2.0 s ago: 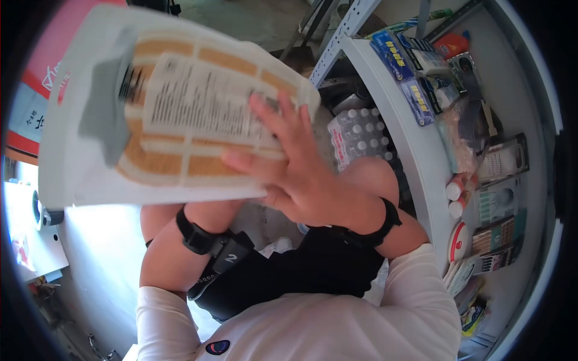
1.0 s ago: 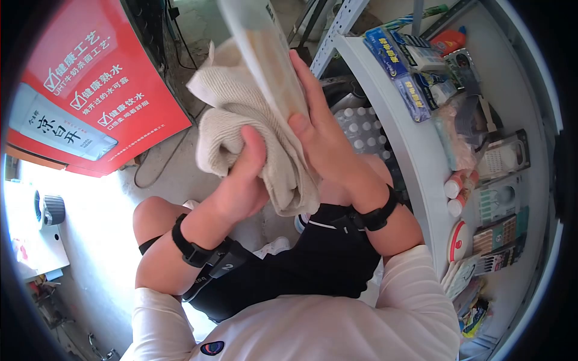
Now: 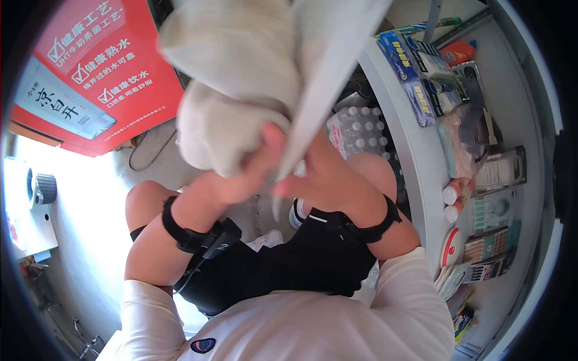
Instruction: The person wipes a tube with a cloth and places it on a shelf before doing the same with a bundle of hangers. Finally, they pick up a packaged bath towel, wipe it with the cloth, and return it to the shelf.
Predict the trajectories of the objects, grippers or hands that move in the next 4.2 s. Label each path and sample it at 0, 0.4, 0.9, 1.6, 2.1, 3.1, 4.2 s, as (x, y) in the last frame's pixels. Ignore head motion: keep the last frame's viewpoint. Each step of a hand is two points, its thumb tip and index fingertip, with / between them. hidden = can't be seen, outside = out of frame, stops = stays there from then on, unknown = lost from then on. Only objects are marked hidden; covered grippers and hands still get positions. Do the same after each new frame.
beige cloth: (230, 86) (176, 75) (307, 167) (180, 68) (299, 113) (230, 108) (178, 100)
orange-striped bath towel package: (325, 81) (252, 103) (256, 99) (261, 92) (321, 17) (301, 108) (244, 115)
left hand: (283, 149)/(287, 113) (229, 106)/(240, 83) (260, 140)/(272, 110) (217, 115)/(245, 90) (300, 125)/(289, 94) (256, 130)/(282, 110) (278, 137)/(262, 93)
right hand: (266, 212)/(290, 82) (266, 219)/(276, 94) unknown

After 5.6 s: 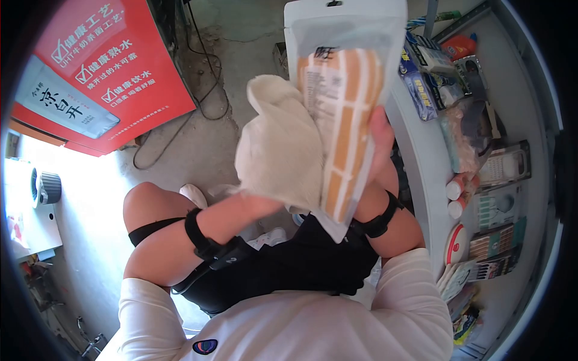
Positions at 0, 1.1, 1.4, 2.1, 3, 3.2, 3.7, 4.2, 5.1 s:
beige cloth: (278, 144) (249, 134) (197, 98) (333, 170) (282, 152) (289, 156) (298, 155) (237, 114) (265, 101)
orange-striped bath towel package: (343, 113) (278, 83) (312, 88) (466, 274) hidden hidden (469, 275) hidden hidden
green-striped bath towel package: (498, 208) (498, 208) (498, 208) (498, 208) (498, 208) (499, 204) (486, 217) (254, 66) (302, 29)
left hand: (302, 153)/(297, 116) (264, 140)/(275, 112) (233, 114)/(231, 85) (314, 119)/(338, 119) (216, 104)/(244, 92) (231, 108)/(264, 96) (271, 110)/(299, 102) (266, 125)/(284, 75) (268, 124)/(290, 105)
right hand: (386, 103)/(322, 80) (290, 120)/(301, 65) (357, 133)/(354, 99) (475, 282)/(474, 283) (490, 217)/(489, 219) (489, 215)/(490, 215) (500, 239)/(511, 226) (342, 182)/(326, 132) (268, 53)/(261, 44)

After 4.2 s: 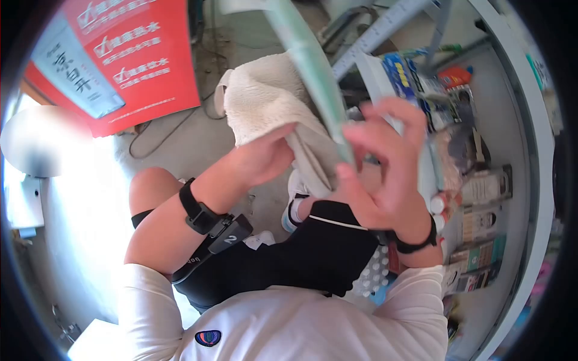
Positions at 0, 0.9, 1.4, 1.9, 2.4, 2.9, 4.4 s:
beige cloth: (271, 108) (284, 105) (271, 92) (191, 67) (182, 64) (173, 69) (231, 78)
green-striped bath towel package: (309, 72) (321, 47) (306, 16) (286, 36) (248, 41) (244, 54) (291, 81)
left hand: (297, 120)/(311, 85) (286, 124)/(304, 111) (263, 104)/(261, 75) (198, 39)/(202, 37) (180, 40)/(204, 28) (203, 52)/(193, 46) (263, 82)/(269, 66)
right hand: (356, 168)/(353, 126) (300, 64)/(288, 55) (273, 75)/(272, 66) (333, 55)/(325, 41) (288, 74)/(279, 69) (307, 67)/(346, 34) (279, 113)/(312, 60)

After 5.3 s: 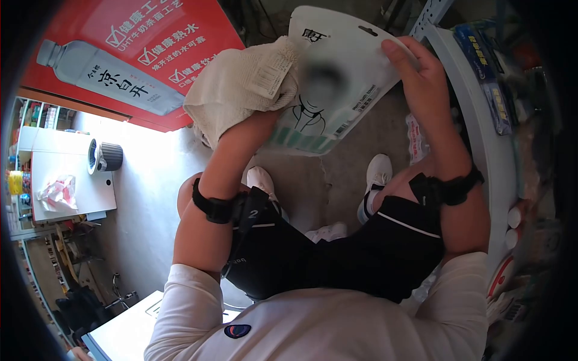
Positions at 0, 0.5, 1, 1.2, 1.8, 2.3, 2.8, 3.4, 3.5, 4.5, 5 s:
beige cloth: (242, 88) (258, 93) (308, 119) (309, 121) (224, 82) (243, 87) (297, 114) (259, 108) (264, 102) (241, 83) (391, 160)
green-striped bath towel package: (336, 86) (344, 99) (362, 74) (357, 77) (318, 127) (360, 79) (336, 65) (325, 107) (332, 104) (330, 71) (478, 202)
left hand: (286, 92)/(271, 61) (300, 96)/(277, 64) (358, 156)/(359, 115) (370, 160)/(364, 117) (286, 85)/(276, 58) (286, 92)/(265, 65) (347, 169)/(336, 107) (297, 119)/(286, 67) (302, 131)/(292, 71) (305, 88)/(285, 58) (406, 227)/(443, 146)
right hand: (387, 45)/(383, 48) (393, 52)/(386, 50) (371, 74)/(363, 71) (370, 81)/(352, 73) (367, 77)/(355, 58) (370, 71)/(378, 46) (342, 133)/(326, 75) (328, 144)/(320, 69) (325, 142)/(323, 67) (379, 69)/(373, 50) (486, 258)/(502, 220)

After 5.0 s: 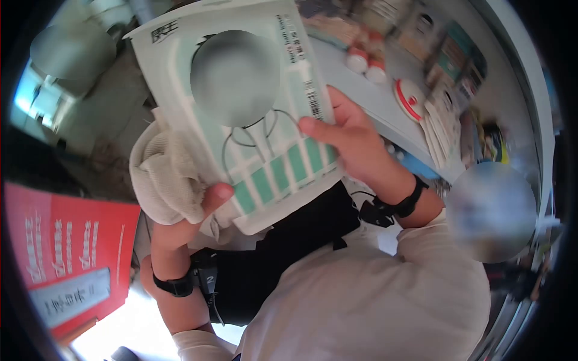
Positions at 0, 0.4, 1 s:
beige cloth: (170, 173) (208, 169) (195, 188)
green-striped bath towel package: (244, 117) (455, 100) (445, 111)
left hand: (224, 183)/(186, 132) (193, 159)/(195, 130) (185, 185)/(177, 150)
right hand: (304, 122)/(294, 91) (466, 120)/(463, 114) (452, 131)/(449, 132)

